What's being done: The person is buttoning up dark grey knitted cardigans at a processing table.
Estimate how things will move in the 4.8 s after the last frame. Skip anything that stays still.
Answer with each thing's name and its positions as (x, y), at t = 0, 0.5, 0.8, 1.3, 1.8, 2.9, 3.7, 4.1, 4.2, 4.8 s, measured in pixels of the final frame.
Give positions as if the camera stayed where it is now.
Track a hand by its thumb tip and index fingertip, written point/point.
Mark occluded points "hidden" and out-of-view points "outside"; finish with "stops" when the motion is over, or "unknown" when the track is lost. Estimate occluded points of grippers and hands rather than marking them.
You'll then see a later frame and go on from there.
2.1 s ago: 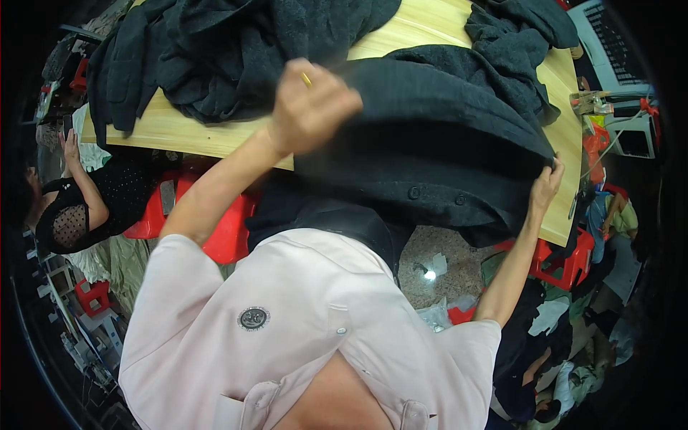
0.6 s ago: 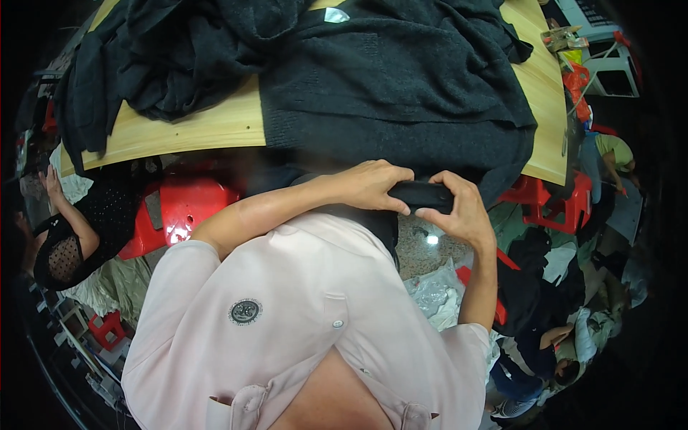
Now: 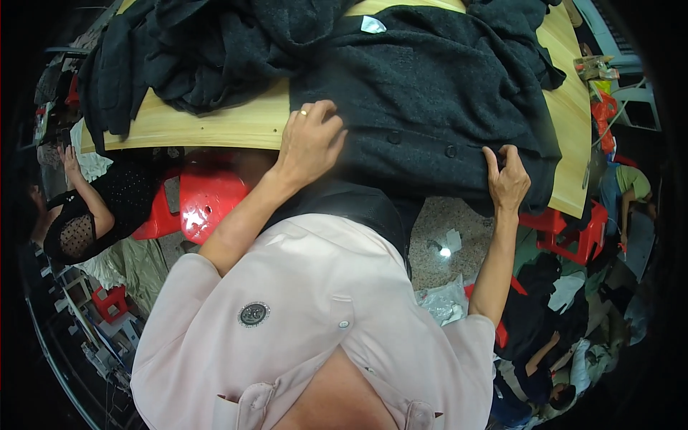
dark grey knitted cardigan: (419, 113) (429, 99) (433, 104) (441, 105) (431, 107) stops
left hand: (338, 136)/(333, 130) (332, 94)/(327, 89) (339, 96)/(333, 89) (368, 110)/(356, 95) (347, 91)/(357, 71) (362, 101)/(361, 95) (355, 113)/(359, 102) (351, 109)/(354, 104) (351, 108)/(353, 104) (343, 130)/(343, 115)
right hand: (487, 148)/(503, 154) (506, 178)/(522, 170) (553, 162)/(551, 171) (550, 128)/(555, 138) (366, 114)/(367, 93) (366, 112)/(362, 108) (365, 111)/(365, 111) (369, 111)/(368, 111) (371, 112)/(369, 110) (404, 128)/(409, 125)

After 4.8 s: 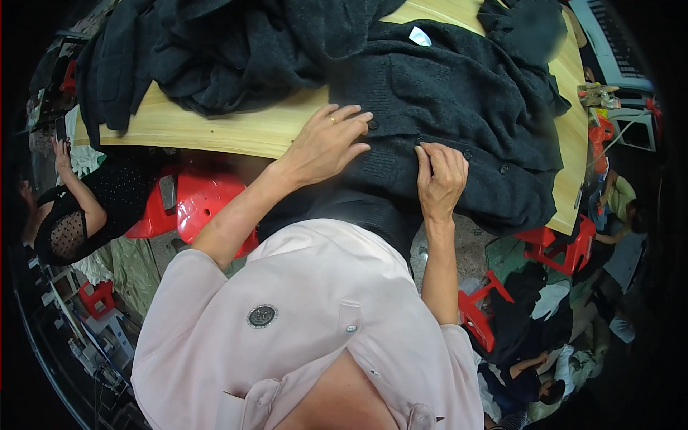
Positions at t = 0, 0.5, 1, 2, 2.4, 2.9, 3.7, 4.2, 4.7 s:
dark grey knitted cardigan: (446, 127) (453, 129) (453, 130) (448, 125) (447, 125) (448, 125) (465, 127) stops
left hand: (361, 145)/(363, 130) (406, 137)/(414, 131) (416, 141)/(416, 137) (416, 144)/(419, 138) (411, 158)/(414, 147) (402, 152)/(410, 151) (428, 146)/(442, 134) (441, 141)/(452, 130) (459, 150)/(462, 142)
right hand: (420, 148)/(425, 145) (414, 158)/(420, 139) (426, 156)/(426, 148) (427, 155)/(428, 150) (426, 153)/(429, 157) (432, 153)/(438, 142) (484, 153)/(488, 140) (517, 148)/(517, 147) (466, 164)/(470, 156)

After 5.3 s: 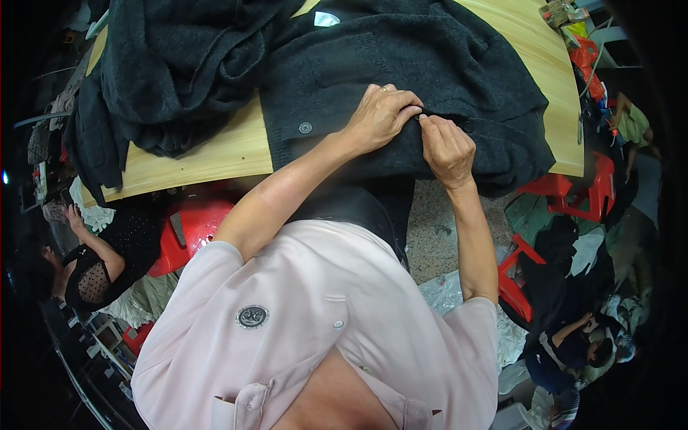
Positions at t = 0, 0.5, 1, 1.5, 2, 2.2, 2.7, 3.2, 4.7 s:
dark grey knitted cardigan: (406, 91) (404, 92) (407, 94) (412, 96) (418, 96) (419, 95) (416, 93) (412, 95) (390, 93)
left hand: (417, 112)/(415, 108) (415, 123)/(417, 113) (405, 120)/(410, 115) (396, 129)/(414, 114) (408, 132)/(423, 119) (440, 118)/(446, 113) (460, 118)/(457, 114) (462, 125)/(462, 118) (437, 189)/(457, 149)
right hand: (426, 123)/(426, 118) (426, 122)/(429, 125) (435, 125)/(435, 117) (453, 125)/(462, 109) (466, 124)/(475, 125) (458, 135)/(467, 125) (467, 132)/(469, 128) (470, 127)/(472, 127) (496, 114)/(522, 126)

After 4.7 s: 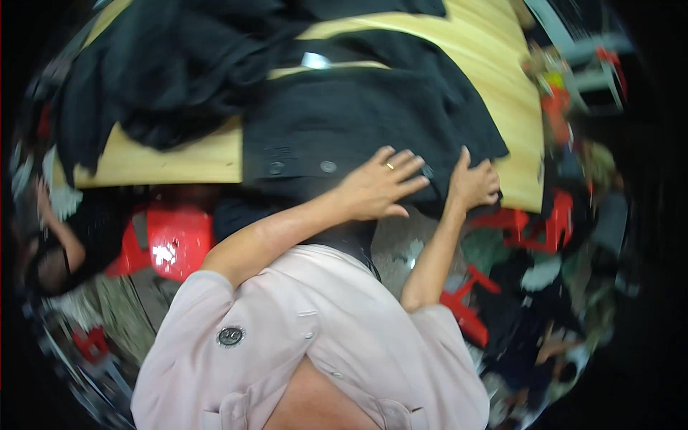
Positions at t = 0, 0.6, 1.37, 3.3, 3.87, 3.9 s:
dark grey knitted cardigan: (371, 124) (246, 181) (50, 262) hidden hidden hidden
dark grey knitted cardigan: hidden hidden hidden (395, 116) (379, 125) (374, 127)
left hand: (405, 214)/(427, 179) (359, 265)/(320, 191) (29, 228)/(16, 236) (334, 96)/(353, 85) (341, 150)/(332, 122) (339, 127)/(338, 96)
right hand: (463, 152)/(487, 163) (341, 281)/(369, 282) (89, 260)/(53, 246) (470, 170)/(488, 170) (493, 173)/(499, 166) (494, 173)/(500, 166)

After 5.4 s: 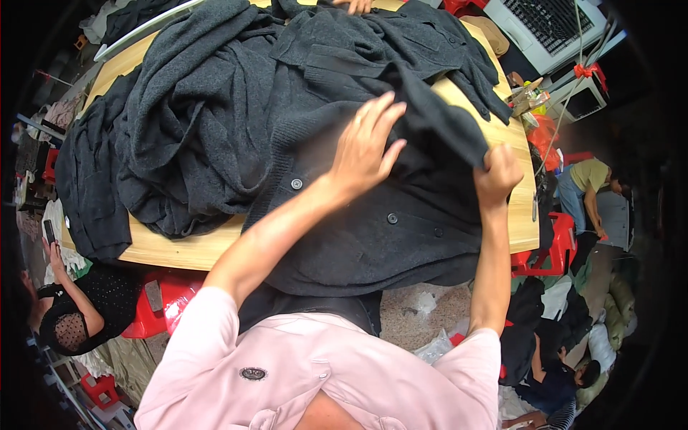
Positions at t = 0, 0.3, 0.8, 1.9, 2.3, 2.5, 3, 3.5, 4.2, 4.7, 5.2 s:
dark grey knitted cardigan: (371, 193) (374, 198) (381, 192) (403, 197) (394, 200) (395, 201) (391, 205) (380, 211) (372, 213) (375, 215) (387, 209)
left hand: (400, 144)/(400, 107) (407, 154)/(418, 133) (374, 101)/(392, 92) (316, 166)/(320, 156) (321, 184)/(328, 176) (321, 183)/(327, 173) (327, 185)/(319, 178) (317, 199)/(319, 194) (302, 202)/(307, 197) (318, 217)/(314, 204) (345, 207)/(348, 200)
right hand: (486, 157)/(491, 162) (480, 200)/(484, 204) (527, 203)/(527, 192) (497, 200)/(501, 177) (354, 212)/(352, 202) (342, 197)/(348, 183) (338, 207)/(339, 195) (321, 211)/(321, 210) (312, 210)/(314, 211) (357, 222)/(362, 212) (357, 218)/(355, 213)

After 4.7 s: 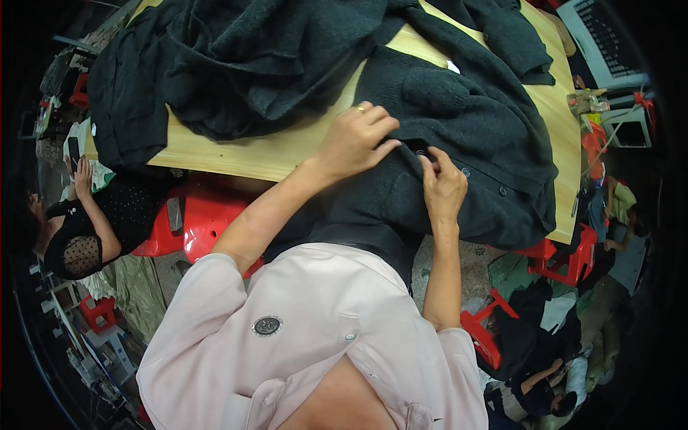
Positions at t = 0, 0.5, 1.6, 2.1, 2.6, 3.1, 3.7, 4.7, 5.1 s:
dark grey knitted cardigan: (446, 156) (457, 154) (449, 154) (447, 153) (440, 147) (438, 151) (437, 142) (401, 137) (406, 138)
left hand: (391, 142)/(392, 128) (417, 141)/(422, 135) (414, 156)/(414, 146) (415, 159)/(415, 145) (418, 158)/(419, 148) (436, 162)/(433, 147) (428, 145)/(423, 146) (430, 145)/(422, 138) (419, 137)/(410, 135)
right hand: (424, 160)/(430, 152) (426, 155)/(425, 150) (421, 156)/(423, 156) (423, 159)/(425, 157) (431, 156)/(429, 150) (439, 154)/(438, 150) (435, 146)/(439, 133) (435, 149)/(440, 148) (440, 160)/(445, 157)

